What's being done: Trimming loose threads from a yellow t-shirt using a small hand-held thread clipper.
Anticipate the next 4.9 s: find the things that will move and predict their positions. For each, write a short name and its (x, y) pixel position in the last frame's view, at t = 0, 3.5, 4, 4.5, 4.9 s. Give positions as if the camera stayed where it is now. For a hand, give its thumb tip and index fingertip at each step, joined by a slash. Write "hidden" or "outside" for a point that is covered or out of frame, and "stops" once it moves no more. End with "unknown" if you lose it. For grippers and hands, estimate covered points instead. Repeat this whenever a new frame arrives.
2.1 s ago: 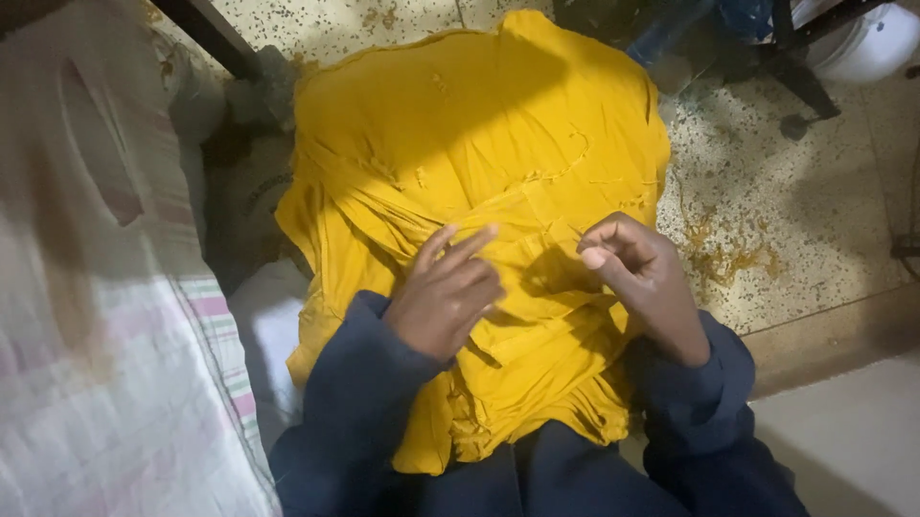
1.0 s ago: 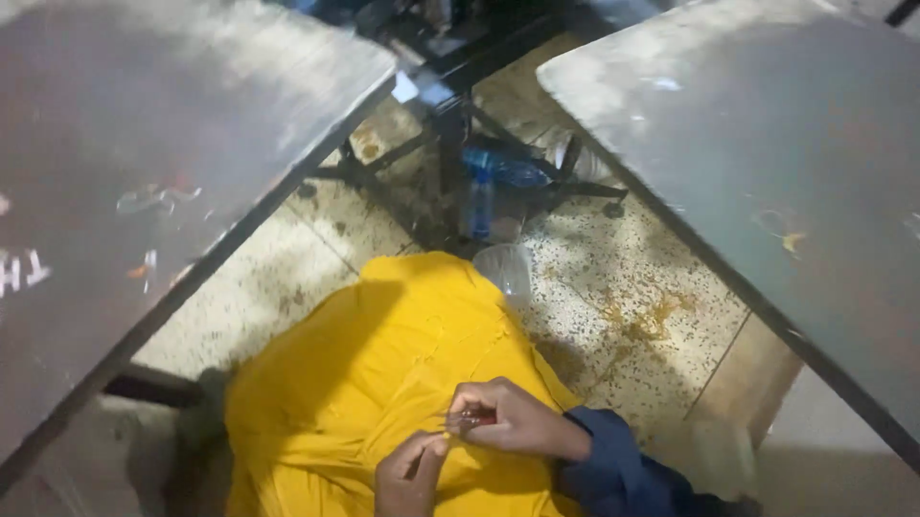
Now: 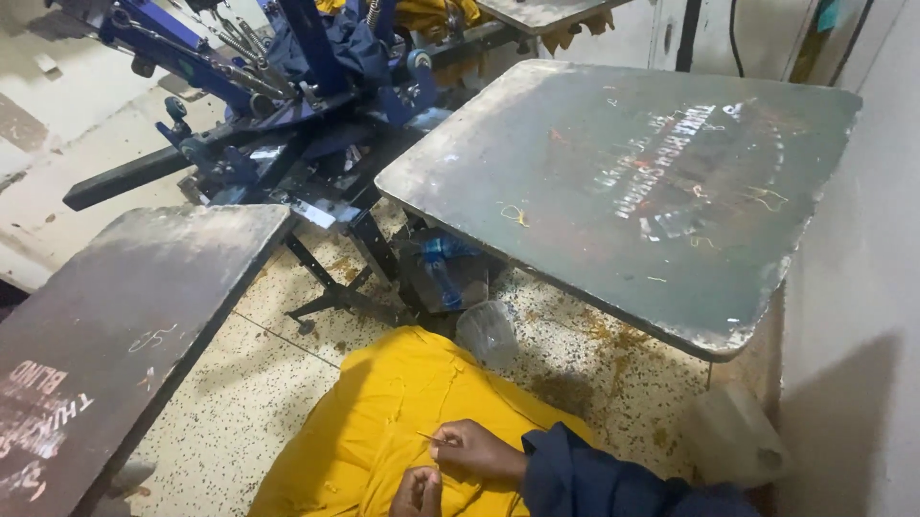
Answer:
yellow t-shirt: (410, 438) (433, 436) (452, 425) (466, 417) (463, 422)
small metal thread clipper: (434, 441) (460, 439) (483, 435) (498, 423) (500, 419)
right hand: (429, 446)/(435, 455) (450, 442)/(463, 456) (470, 446)/(495, 453) (485, 432)/(506, 436) (491, 423)/(512, 434)

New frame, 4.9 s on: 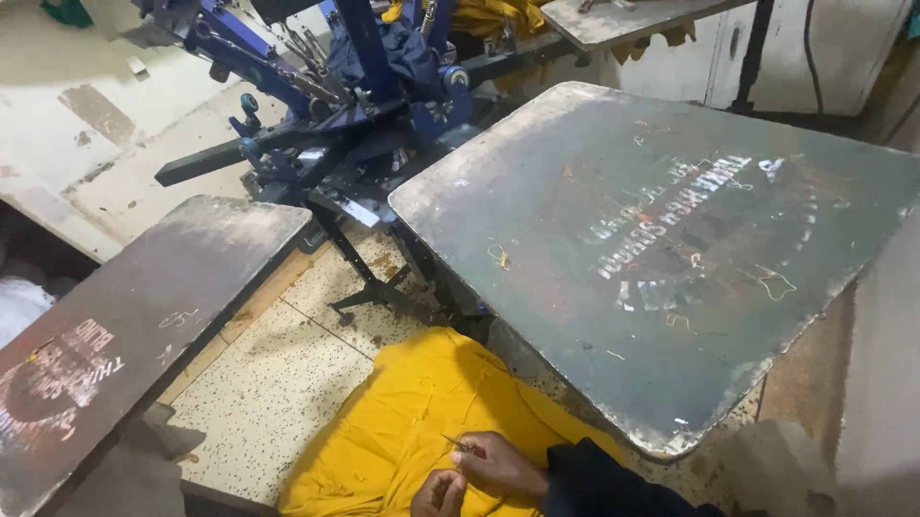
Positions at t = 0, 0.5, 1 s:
yellow t-shirt: (431, 438) (423, 445) (404, 439)
right hand: (449, 447)/(470, 462) (441, 463)/(455, 472) (433, 450)/(437, 457)

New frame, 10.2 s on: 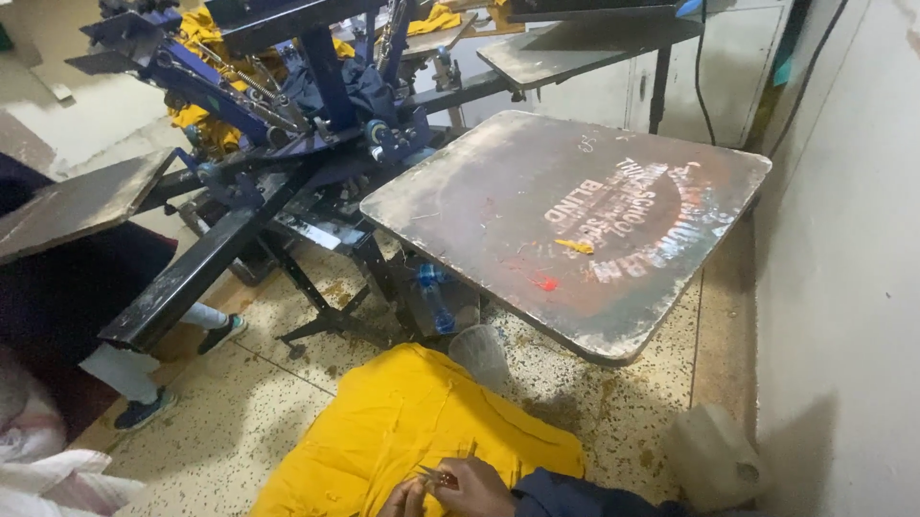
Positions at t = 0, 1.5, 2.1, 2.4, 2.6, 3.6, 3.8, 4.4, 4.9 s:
yellow t-shirt: (410, 452) (412, 456) (408, 459) (378, 493) (369, 499) (385, 477) (393, 464) (400, 458) (360, 469)
small metal thread clipper: (437, 477) (438, 477) (441, 477) (440, 482) (439, 482) (421, 475) (423, 470) (439, 452) (405, 463)
left hand: (418, 485)/(425, 480) (415, 484)/(421, 488) (420, 486)/(424, 489) (417, 484)/(421, 493) (395, 491)/(407, 487) (410, 484)/(415, 487) (411, 481)/(414, 484) (418, 485)/(413, 484) (405, 486)/(383, 461)
right hand: (425, 482)/(441, 487) (430, 483)/(443, 491) (438, 485)/(454, 489) (425, 489)/(451, 492) (426, 490)/(447, 494) (403, 486)/(408, 470) (408, 485)/(410, 474) (428, 452)/(443, 464) (397, 479)/(390, 472)

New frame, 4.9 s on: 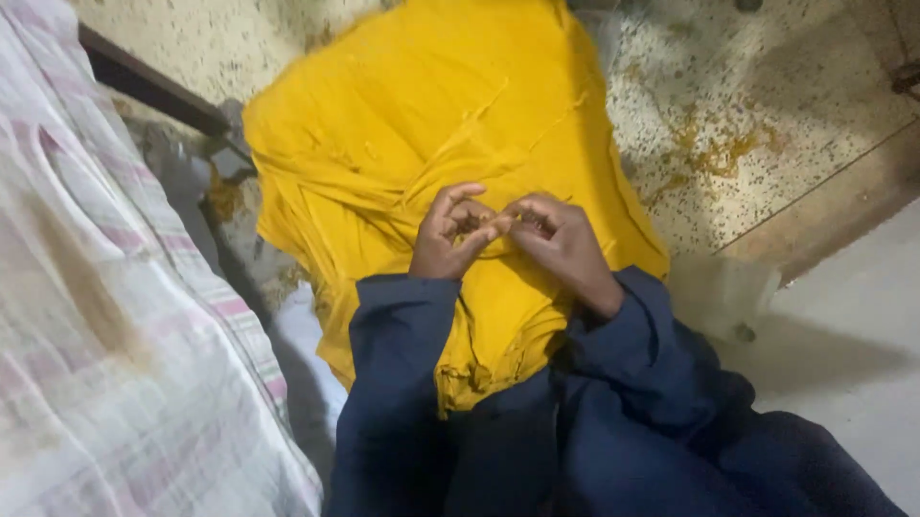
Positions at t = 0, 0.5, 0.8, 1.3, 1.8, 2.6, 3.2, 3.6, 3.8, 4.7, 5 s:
yellow t-shirt: (453, 180) (440, 180) (442, 178) (439, 179) (439, 179) (418, 171) (423, 173) (418, 126) (426, 120) (418, 104) (417, 99)
small metal thread clipper: (526, 218) (539, 219) (518, 226) (517, 224) (514, 228) (587, 174) (490, 90) (540, 99) (544, 81) (510, 126) (502, 115)
left hand: (499, 229)/(482, 182) (487, 223)/(472, 180) (491, 223)/(478, 181) (491, 226)/(482, 186) (492, 227)/(481, 187) (383, 322)/(369, 349) (314, 306)/(321, 288) (491, 115)/(493, 116) (488, 119)/(490, 115) (465, 118)/(471, 110) (462, 121)/(473, 115)
right hand: (504, 230)/(500, 217) (524, 231)/(535, 222) (508, 235)/(515, 231) (508, 230)/(515, 228) (508, 239)/(516, 232) (573, 186)/(579, 171) (475, 105)/(463, 87) (528, 106)/(516, 104) (523, 83)/(516, 75) (510, 135)/(509, 129) (496, 117)/(498, 118)

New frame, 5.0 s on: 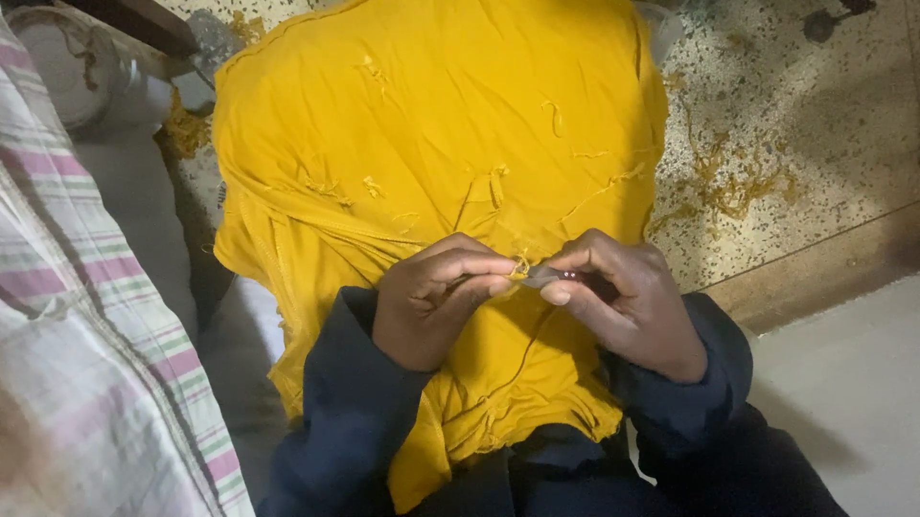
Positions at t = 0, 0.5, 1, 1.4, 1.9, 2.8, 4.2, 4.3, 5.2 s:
yellow t-shirt: (446, 223) (442, 224) (422, 231) (413, 241) (395, 249) (390, 254) (445, 239) (442, 263) (430, 258)
small metal thread clipper: (552, 276) (565, 272) (551, 312) (539, 313) (521, 319) (513, 328) (465, 261) (507, 246) (541, 221)
left hand: (500, 271)/(515, 262) (500, 281)/(518, 266) (472, 259)/(477, 261) (458, 297)/(481, 296) (454, 312)/(482, 303) (454, 326)/(491, 317) (236, 416)/(242, 395) (243, 406)/(248, 383) (487, 244)/(493, 245)
right hand: (545, 280)/(545, 274) (562, 289)/(560, 271) (517, 311)/(519, 305) (522, 344)/(545, 303) (512, 351)/(539, 317) (505, 357)/(517, 327) (462, 280)/(446, 246) (486, 264)/(470, 234) (513, 237)/(502, 199)

